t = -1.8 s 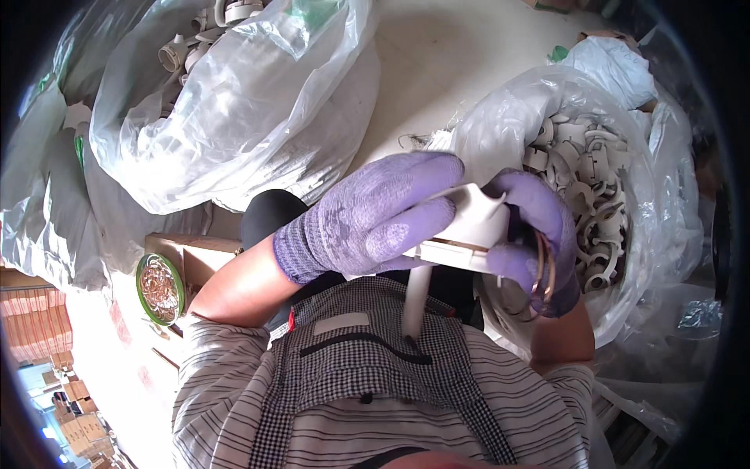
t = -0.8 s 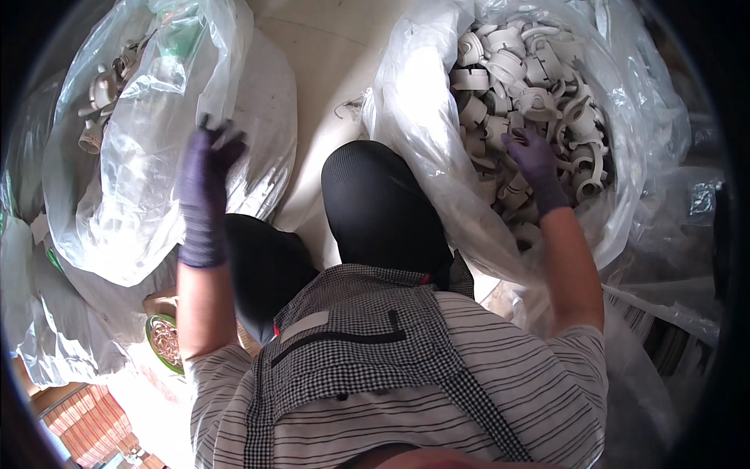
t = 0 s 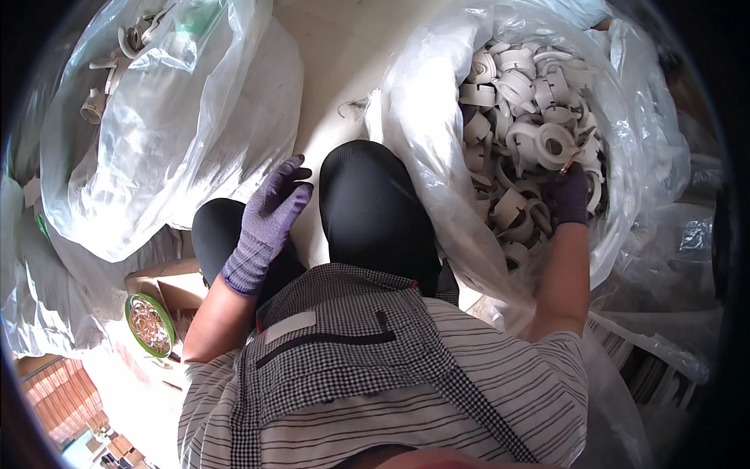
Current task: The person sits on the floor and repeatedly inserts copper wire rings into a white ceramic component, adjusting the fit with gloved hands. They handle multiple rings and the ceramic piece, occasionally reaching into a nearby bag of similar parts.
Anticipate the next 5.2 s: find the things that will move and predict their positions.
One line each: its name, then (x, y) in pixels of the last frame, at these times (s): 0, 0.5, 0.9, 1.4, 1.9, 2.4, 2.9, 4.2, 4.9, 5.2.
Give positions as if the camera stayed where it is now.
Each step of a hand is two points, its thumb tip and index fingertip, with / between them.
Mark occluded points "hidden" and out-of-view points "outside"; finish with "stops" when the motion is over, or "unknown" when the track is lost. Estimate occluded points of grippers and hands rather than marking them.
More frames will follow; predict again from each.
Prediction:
white jug top with handle: (553, 145) (420, 176) (367, 210) (365, 212) (360, 211) (360, 212) (354, 217) (356, 216) (359, 213) (364, 211)
copper ring: (570, 164) (457, 227) (409, 211) (378, 209) (376, 211) (381, 208) (384, 210) (414, 208) (381, 216) (375, 208)
copper ring: hidden (452, 243) (419, 217) (423, 235) (479, 246) (448, 280) (447, 279) (455, 274) (454, 272) (482, 257)
left hand: (305, 192)/(300, 161) (426, 228)/(417, 131) (352, 209)/(344, 169) (343, 217)/(352, 213) (332, 219)/(344, 211) (326, 214)/(345, 204) (330, 218)/(345, 208) (330, 209)/(349, 177) (349, 233)/(345, 187) (347, 194)/(348, 168)
right hand: (552, 164)/(561, 158) (458, 207)/(440, 209) (413, 184)/(392, 185) (401, 179)/(389, 168) (473, 180)/(446, 154) (425, 220)/(415, 195) (426, 219)/(424, 204) (440, 218)/(444, 203) (412, 258)/(397, 247) (437, 207)/(432, 183)

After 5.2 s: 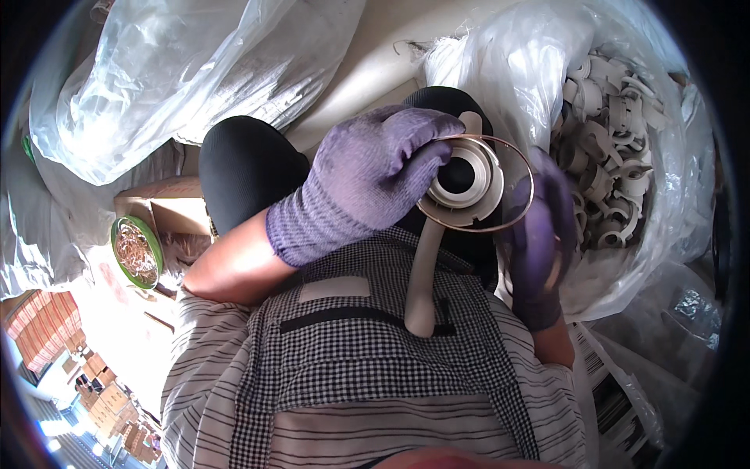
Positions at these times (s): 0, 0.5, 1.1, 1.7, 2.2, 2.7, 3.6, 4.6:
copper ring: (475, 183) (461, 168) (455, 173) (462, 170) (463, 172) (464, 172) (464, 167) (466, 162)
copper ring: (551, 267) (515, 230) (493, 234) (511, 224) (515, 232) (518, 219) (530, 190) (514, 210)
left hand: (445, 154)/(452, 122) (434, 137)/(437, 118) (420, 155)/(439, 129) (424, 155)/(439, 127) (420, 166)/(437, 134) (440, 239)/(439, 135) (451, 235)/(438, 140) (448, 226)/(459, 114)
right hand: (523, 198)/(521, 168) (493, 173)/(501, 121) (479, 189)/(496, 128) (485, 195)/(494, 130) (479, 228)/(492, 143) (479, 240)/(483, 140) (488, 187)/(476, 122) (475, 202)/(492, 133)

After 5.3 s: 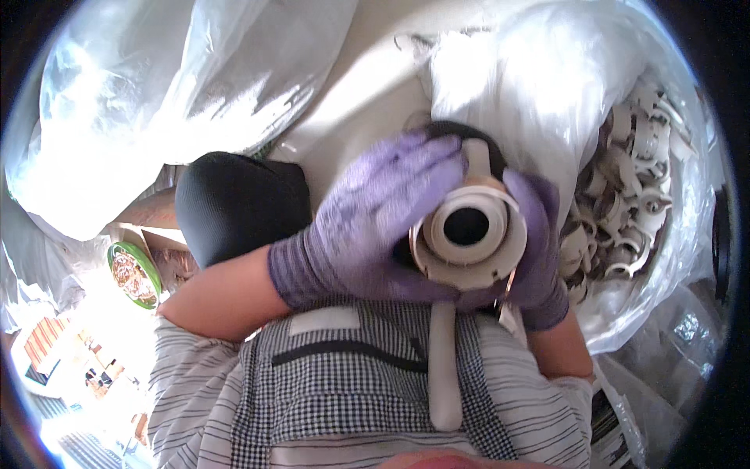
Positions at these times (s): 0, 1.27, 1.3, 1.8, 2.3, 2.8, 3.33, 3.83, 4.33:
white jug top with handle: (468, 234) (455, 287) (461, 288) (463, 343) (522, 347) (530, 399) (587, 307) (542, 362) (519, 370)
copper ring: (470, 224) (477, 276) (483, 281) (516, 350) (535, 348) (544, 399) (602, 288) (552, 368) (531, 379)
copper ring: (504, 295) (496, 339) (509, 343) (512, 378) (495, 313) (495, 374) (549, 368) (503, 347) (507, 367)
left hand: (445, 279)/(465, 163) (399, 311)/(429, 200) (399, 302)/(422, 197) (413, 369)/(430, 269) (439, 430)/outside (459, 428)/outside (461, 432)/outside (425, 413)/(444, 447) (436, 426)/outside
right hand: (453, 290)/(488, 182) (480, 301)/(537, 311) (485, 304)/(544, 317) (477, 335)/(545, 367) (565, 265)/(608, 255) (524, 323)/(597, 327) (562, 302)/(611, 242) (461, 262)/(496, 207) (505, 292)/(576, 239)

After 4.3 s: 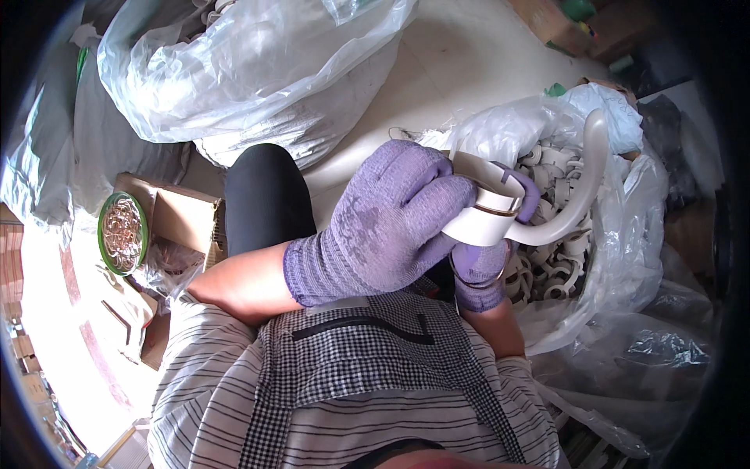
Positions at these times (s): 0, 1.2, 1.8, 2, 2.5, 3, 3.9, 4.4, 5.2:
white jug top with handle: (484, 203) outside hidden hidden hidden hidden hidden hidden hidden
white jug top with handle: hidden hidden hidden (541, 236) (454, 227) (440, 211) (443, 201) stops
copper ring: (480, 267) (548, 276) (525, 258) (515, 252) (486, 231) (468, 225) (457, 206) stops
left hand: (455, 235)/(467, 189) outside (334, 166)/(343, 169) (337, 168)/(344, 169) (446, 252)/(485, 189) (439, 243)/(448, 180) (430, 211)/(436, 204) (431, 208)/(437, 206) (419, 192)/(438, 197)
right hand: (467, 194)/(494, 174) (553, 248)/(556, 237) (504, 280)/(501, 253) (546, 255)/(556, 232) (481, 203)/(457, 199) (469, 198)/(470, 180) (484, 213)/(481, 194) (482, 224)/(479, 218) (478, 218)/(481, 206)

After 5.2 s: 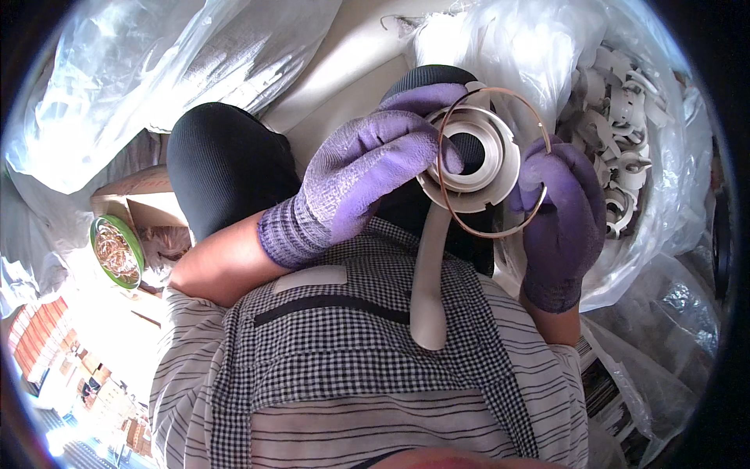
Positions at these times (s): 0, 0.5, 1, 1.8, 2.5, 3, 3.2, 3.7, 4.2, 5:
white jug top with handle: (469, 161) (468, 160) (466, 165) (461, 167) (461, 168) (458, 164) (468, 144) (466, 151) (465, 150) (462, 159)
copper ring: (493, 162) (498, 159) (464, 162) (461, 167) (463, 166) (464, 168) (472, 144) (469, 153) (468, 152) (465, 160)
left hand: (417, 153)/(454, 153) (413, 153)/(451, 150) (422, 142)/(427, 141) (458, 134)/(445, 105) (445, 116)/(451, 106) (424, 140)/(454, 106) (439, 131)/(458, 87) (425, 135)/(448, 95) (428, 143)/(450, 92) (435, 195)/(452, 93)
right hand: (525, 178)/(530, 158) (530, 181)/(534, 158) (504, 199)/(530, 159) (480, 194)/(514, 144) (507, 165)/(511, 148) (484, 189)/(509, 138) (511, 146)/(514, 103) (511, 155)/(509, 112) (497, 161)/(502, 103) (468, 193)/(504, 115)

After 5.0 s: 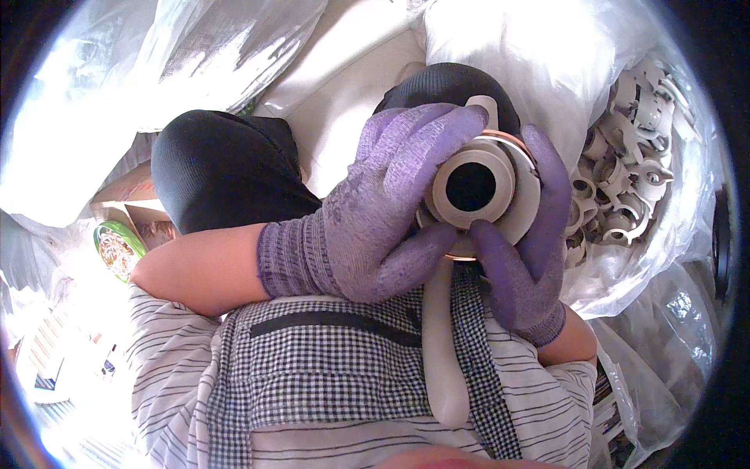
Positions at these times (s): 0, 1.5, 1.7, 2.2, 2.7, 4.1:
white jug top with handle: (475, 193) (483, 194) (485, 190) (476, 184) (505, 218) (479, 378)
copper ring: (478, 195) (485, 187) (485, 181) (475, 176) (522, 199) (534, 385)
left hand: (440, 233)/(471, 118) (446, 233)/(491, 125) (451, 231)/(492, 121) (449, 222)/(492, 122) (458, 252)/(537, 172) (410, 435)/(459, 261)
right hand: (478, 226)/(529, 138) (539, 179)/(523, 149) (543, 151)/(521, 122) (535, 146)/(501, 118) (531, 188)/(559, 111) (484, 358)/(553, 406)

